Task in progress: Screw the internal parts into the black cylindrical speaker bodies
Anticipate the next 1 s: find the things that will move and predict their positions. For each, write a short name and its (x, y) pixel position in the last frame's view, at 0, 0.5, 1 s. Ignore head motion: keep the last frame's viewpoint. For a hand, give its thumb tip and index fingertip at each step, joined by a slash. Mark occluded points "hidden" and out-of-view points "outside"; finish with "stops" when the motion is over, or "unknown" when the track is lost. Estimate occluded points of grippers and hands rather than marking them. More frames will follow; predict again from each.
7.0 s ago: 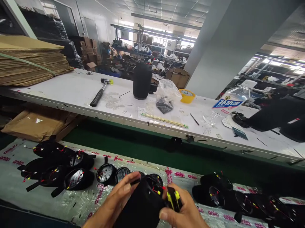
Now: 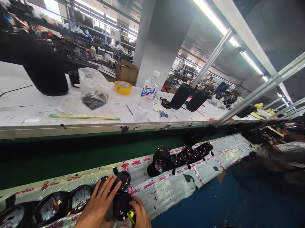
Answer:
yellow and black utility knife: (131, 217) (150, 132) (128, 115)
left hand: (105, 217)/(121, 184) (93, 205)/(111, 180) (89, 210)/(103, 179)
right hand: (123, 221)/(128, 205) (149, 137)/(148, 127) (126, 117)/(129, 110)

